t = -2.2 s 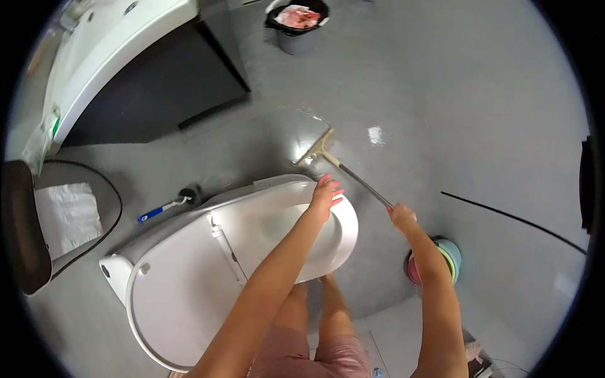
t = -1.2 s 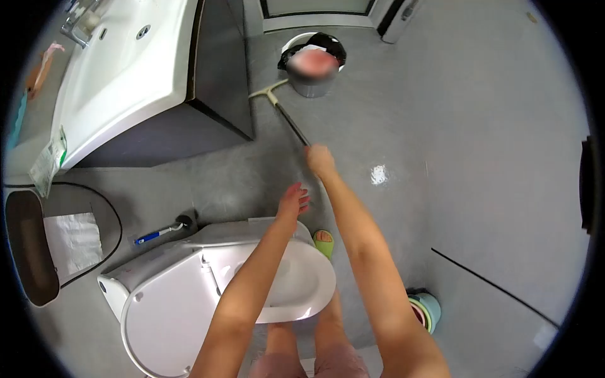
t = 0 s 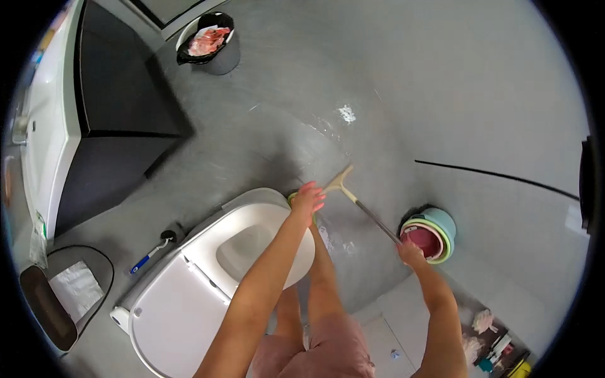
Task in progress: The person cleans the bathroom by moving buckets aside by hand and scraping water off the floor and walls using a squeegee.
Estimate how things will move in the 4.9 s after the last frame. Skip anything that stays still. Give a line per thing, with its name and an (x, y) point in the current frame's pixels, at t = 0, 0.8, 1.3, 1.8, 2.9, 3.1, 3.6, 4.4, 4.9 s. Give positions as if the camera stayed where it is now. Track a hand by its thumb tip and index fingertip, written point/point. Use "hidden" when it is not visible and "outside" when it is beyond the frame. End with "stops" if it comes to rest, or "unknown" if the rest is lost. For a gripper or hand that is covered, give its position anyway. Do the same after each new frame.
cream floor squeegee with metal handle: (366, 211) (244, 96) (359, 144) (398, 206) (382, 148) (402, 209) (378, 96) (407, 143) (418, 242)
left hand: (317, 187)/(315, 181) (260, 117)/(258, 115) (345, 147)/(341, 144) (366, 178)/(365, 174) (366, 128)/(362, 127) (386, 158)/(380, 156) (407, 134)/(405, 134) (426, 172)/(417, 168) (408, 261)/(405, 254)
right hand: (399, 243)/(407, 241) (270, 116)/(274, 115) (393, 177)/(400, 179) (425, 237)/(429, 242) (410, 185)/(416, 189) (422, 244)/(426, 249) (397, 142)/(397, 140) (419, 179)/(418, 163) (414, 274)/(417, 262)

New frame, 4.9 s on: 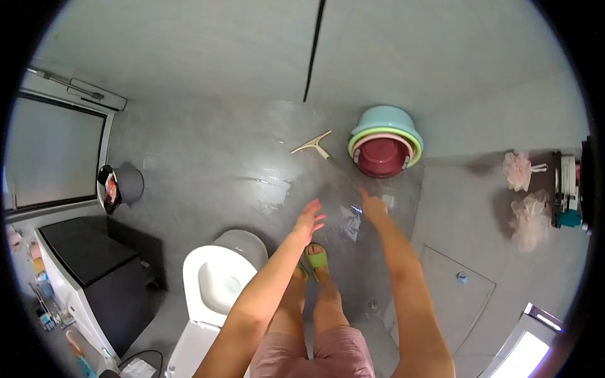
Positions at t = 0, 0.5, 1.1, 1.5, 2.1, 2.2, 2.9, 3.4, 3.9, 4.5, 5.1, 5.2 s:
cream floor squeegee with metal handle: (339, 169) (396, 245) (329, 219) (309, 228) (209, 228) (185, 238) (155, 298) (159, 305) (159, 307) (168, 289) (187, 238) (200, 228)
left hand: (317, 204)/(317, 198) (348, 232)/(350, 230) (284, 184)/(299, 191) (267, 195)/(287, 203) (223, 231)/(228, 226) (203, 240)/(208, 232) (159, 285)/(160, 281) (169, 296)/(170, 291) (169, 298)/(169, 293) (169, 289)/(170, 284) (184, 261)/(187, 254) (195, 255)/(197, 247)
right hand: (368, 200)/(363, 186) (415, 270)/(416, 262) (396, 268)/(402, 251) (369, 275)/(376, 264) (279, 250)/(279, 237) (243, 253)/(244, 240) (154, 284)/(155, 282) (153, 290)/(155, 290) (153, 293)/(154, 292) (163, 266)/(161, 269) (210, 217)/(195, 217) (231, 210)/(213, 210)

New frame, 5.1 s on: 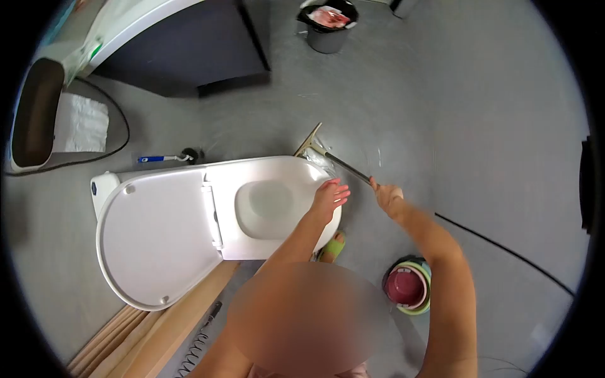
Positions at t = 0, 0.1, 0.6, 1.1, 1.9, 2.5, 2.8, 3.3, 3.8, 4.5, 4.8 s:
cream floor squeegee with metal handle: (340, 163) (354, 176) (385, 269) (402, 268) (393, 216) (422, 119) (400, 28) (389, 16) (382, 10) (329, 33) (293, 49)
gray trash bin with black liner: (328, 23) (328, 23) (328, 23) (328, 23) (328, 23) (328, 23) (328, 23) (328, 23) (322, 51) (248, 111) (235, 119)
left hand: (338, 183)/(339, 178) (351, 195)/(353, 191) (389, 265)/(388, 259) (400, 254)/(400, 248) (372, 188)/(371, 183) (385, 117)/(384, 116) (351, 68)/(353, 70) (341, 26)/(339, 34) (335, 52)/(331, 55) (288, 86)/(288, 93) (299, 79)/(298, 87)
right hand: (386, 199)/(374, 176) (391, 215)/(383, 193) (396, 304)/(398, 288) (416, 301)/(417, 291) (406, 258)/(409, 261) (436, 156)/(436, 160) (408, 49)/(410, 54) (424, 45)/(423, 44) (416, 33)/(415, 33) (364, 39)/(360, 39) (323, 59)/(318, 58)

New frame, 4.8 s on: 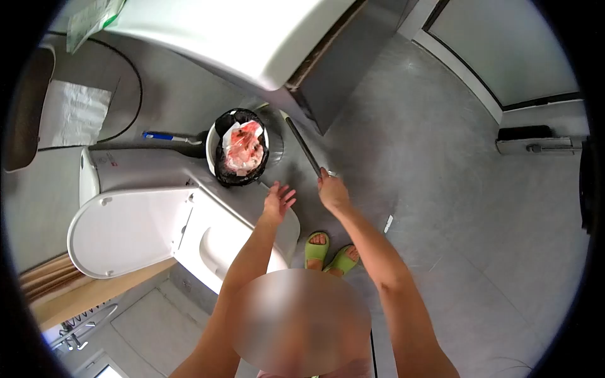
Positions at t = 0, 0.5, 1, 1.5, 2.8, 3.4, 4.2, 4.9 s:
cream floor squeegee with metal handle: (297, 136) (272, 147) (254, 132) (345, 190) (240, 169) (252, 168) (388, 231) (332, 129)
gray trash bin with black liner: (242, 147) (242, 147) (230, 148) (221, 139) (193, 124) (192, 132) (234, 146) (244, 156)
left hand: (274, 181)/(279, 181) (244, 173)/(251, 175) (225, 170)/(228, 173) (219, 164)/(221, 170) (189, 151)/(193, 150) (193, 157)/(195, 159) (226, 161)/(234, 160) (341, 166)/(350, 164)
right hand: (319, 176)/(323, 166) (308, 175)/(310, 165) (273, 142)/(275, 135) (387, 233)/(396, 224) (262, 194)/(266, 193) (292, 195)/(296, 194) (419, 269)/(424, 271) (346, 165)/(345, 165)

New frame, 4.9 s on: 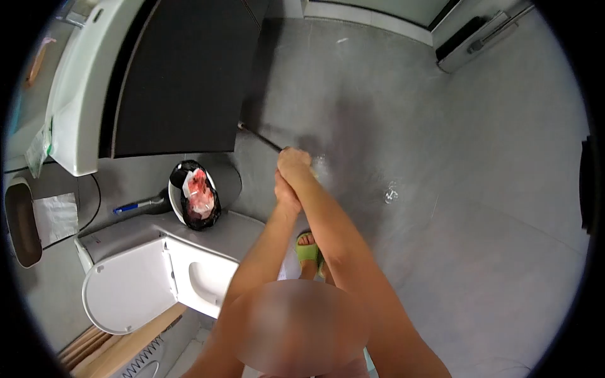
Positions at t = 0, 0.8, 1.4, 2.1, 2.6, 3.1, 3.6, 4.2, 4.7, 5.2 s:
cream floor squeegee with metal handle: (260, 137) (316, 103) (358, 95) (274, 30) (381, 42) (281, 16) (413, 27) (485, 122) (481, 125) (432, 285)
left hand: (283, 166)/(294, 161) (325, 134)/(331, 135) (329, 92)/(329, 98) (293, 32)/(293, 40) (322, 39)/(327, 50) (297, 17)/(297, 26) (386, 27)/(379, 36) (476, 131)/(468, 133) (481, 158)/(472, 149) (448, 246)/(445, 235)
right hand: (287, 163)/(289, 164) (366, 146)/(371, 145) (414, 119)/(418, 119) (305, 35)/(308, 40) (436, 46)/(451, 53) (313, 21)/(319, 25) (456, 45)/(467, 57) (505, 181)/(502, 195) (489, 178)/(487, 185) (418, 336)/(420, 340)

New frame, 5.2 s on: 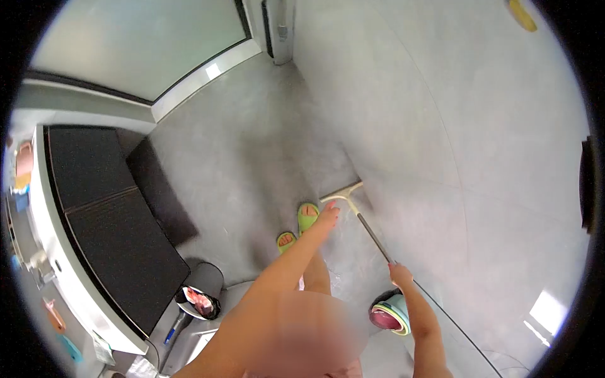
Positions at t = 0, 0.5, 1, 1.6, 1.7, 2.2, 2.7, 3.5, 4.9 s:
cream floor squeegee with metal handle: (368, 229) (253, 127) (320, 210) (217, 167) (202, 170) (311, 252) (329, 288) (196, 171) (263, 246)
left hand: (340, 209)/(338, 201) (270, 173)/(273, 163) (315, 233)/(315, 225) (242, 217)/(245, 208) (233, 223)/(236, 214) (297, 276)/(298, 267) (311, 289)/(310, 278) (195, 211)/(199, 204) (252, 269)/(252, 260)
right hand: (387, 266)/(394, 267) (281, 155)/(286, 156) (351, 249)/(357, 248) (247, 197)/(254, 195) (226, 193)/(233, 191) (343, 283)/(348, 280) (361, 317)/(367, 315) (226, 200)/(233, 196) (289, 275)/(297, 275)

